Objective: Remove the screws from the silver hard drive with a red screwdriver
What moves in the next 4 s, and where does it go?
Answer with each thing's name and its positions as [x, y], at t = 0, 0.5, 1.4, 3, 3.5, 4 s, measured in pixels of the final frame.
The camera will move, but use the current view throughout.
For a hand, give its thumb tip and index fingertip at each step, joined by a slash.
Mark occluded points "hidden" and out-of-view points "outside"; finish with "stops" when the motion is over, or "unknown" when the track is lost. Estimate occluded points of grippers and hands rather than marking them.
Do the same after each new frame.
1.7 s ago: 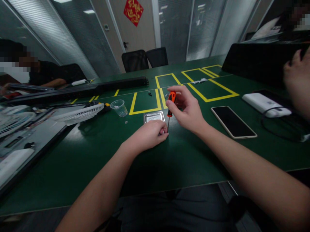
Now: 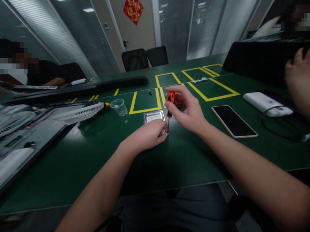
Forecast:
red and black screwdriver: [170, 110] [169, 111] [168, 112] [163, 114] stops
right hand: [165, 104]/[164, 92] [165, 105]/[164, 92] [162, 107]/[160, 94] [165, 102]/[160, 95] [160, 104]/[164, 94] [167, 98]/[160, 93]

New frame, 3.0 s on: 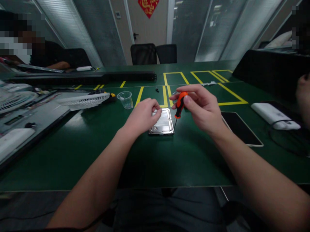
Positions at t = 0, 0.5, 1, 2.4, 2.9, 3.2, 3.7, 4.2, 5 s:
right hand: [184, 100]/[179, 91] [177, 101]/[181, 91] [185, 96]/[178, 90] [179, 101]/[178, 94] [178, 101]/[177, 92] [179, 101]/[177, 92] [177, 104]/[176, 91] [176, 105]/[176, 94] [178, 103]/[175, 92]

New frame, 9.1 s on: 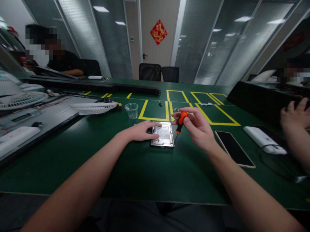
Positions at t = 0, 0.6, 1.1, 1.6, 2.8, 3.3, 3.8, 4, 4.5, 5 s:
right hand: [183, 119]/[180, 112] [186, 117]/[178, 110] [180, 121]/[181, 111] [185, 117]/[178, 110] [185, 117]/[180, 111] [181, 120]/[182, 110] [185, 116]/[179, 112] [179, 117]/[174, 113] [183, 112]/[179, 112] [186, 109]/[179, 110]

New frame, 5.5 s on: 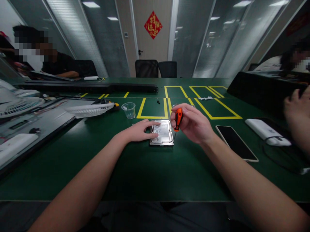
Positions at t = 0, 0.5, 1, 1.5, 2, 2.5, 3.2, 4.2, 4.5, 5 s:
right hand: [181, 108]/[174, 110] [181, 108]/[178, 111] [181, 108]/[184, 111] [187, 102]/[178, 114] [184, 107]/[184, 113] [186, 108]/[183, 115] [191, 99]/[181, 115] [186, 104]/[180, 116] [190, 100]/[181, 117] [187, 104]/[181, 117]

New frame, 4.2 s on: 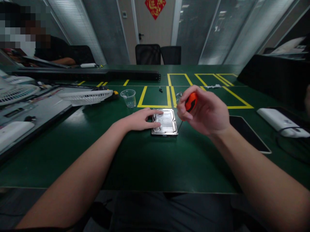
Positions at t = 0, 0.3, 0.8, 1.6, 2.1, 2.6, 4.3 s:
left hand: [160, 125]/[163, 113] [160, 125]/[163, 113] [160, 125]/[162, 112] [160, 125]/[162, 113] [160, 121]/[160, 110] [177, 136]/[175, 132] [178, 134]/[176, 131]
right hand: [199, 81]/[188, 99] [204, 77]/[190, 101] [199, 82]/[189, 101] [198, 82]/[189, 101] [198, 83]/[188, 101] [199, 82]/[187, 100] [194, 91]/[185, 101]

